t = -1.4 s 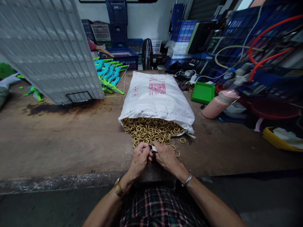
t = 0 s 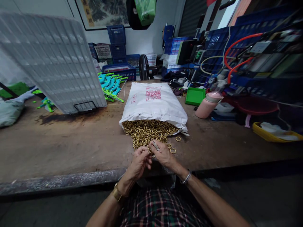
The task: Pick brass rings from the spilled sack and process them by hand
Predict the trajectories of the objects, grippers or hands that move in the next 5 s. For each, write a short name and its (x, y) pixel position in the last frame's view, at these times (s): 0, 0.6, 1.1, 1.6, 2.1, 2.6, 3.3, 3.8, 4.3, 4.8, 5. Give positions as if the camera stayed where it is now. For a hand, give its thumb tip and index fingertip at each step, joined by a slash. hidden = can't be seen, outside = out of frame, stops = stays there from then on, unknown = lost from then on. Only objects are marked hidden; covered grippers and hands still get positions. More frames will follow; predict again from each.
small metal hand tool: (156, 146) (159, 151) (159, 151) (158, 151) (158, 151) (157, 151) (159, 154) (159, 153) (161, 154) stops
bunch of linked brass rings: (150, 151) (151, 155) (152, 156) (151, 157) (152, 160) (151, 160) (151, 159) (151, 160) (153, 158) stops
left hand: (150, 149)/(149, 152) (151, 156)/(151, 155) (153, 155)/(153, 154) (152, 157)/(152, 157) (152, 160)/(152, 160) (152, 160)/(152, 161) (152, 159)/(152, 160) (152, 159)/(152, 159) (153, 156)/(152, 156) stops
right hand: (149, 145)/(150, 150) (152, 152)/(149, 150) (153, 150)/(152, 154) (153, 151)/(154, 157) (154, 151)/(156, 158) (154, 151)/(158, 158) (153, 154)/(156, 159) (153, 153)/(155, 159) (155, 154)/(153, 155) stops

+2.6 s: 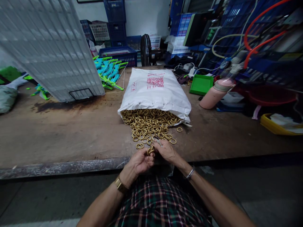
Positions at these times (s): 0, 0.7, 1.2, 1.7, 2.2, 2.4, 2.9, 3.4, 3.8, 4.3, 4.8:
small metal hand tool: (157, 141) (158, 144) (159, 144) (161, 144) (163, 145) (163, 144) (162, 143) stops
left hand: (151, 150)/(151, 151) (151, 149)/(151, 150) (152, 150)/(151, 150) (153, 147)/(151, 146) (153, 147)/(151, 147) (152, 147)/(151, 147) (154, 147)/(155, 149) (156, 146)/(155, 147) (155, 146)/(154, 148) (153, 147)/(152, 149) (151, 147)/(152, 150)
right hand: (154, 142)/(158, 148) (152, 144)/(156, 150) (153, 143)/(154, 149) (154, 145)/(152, 145) (156, 146)/(155, 145) (155, 145)/(154, 143) (155, 143)/(157, 148) stops

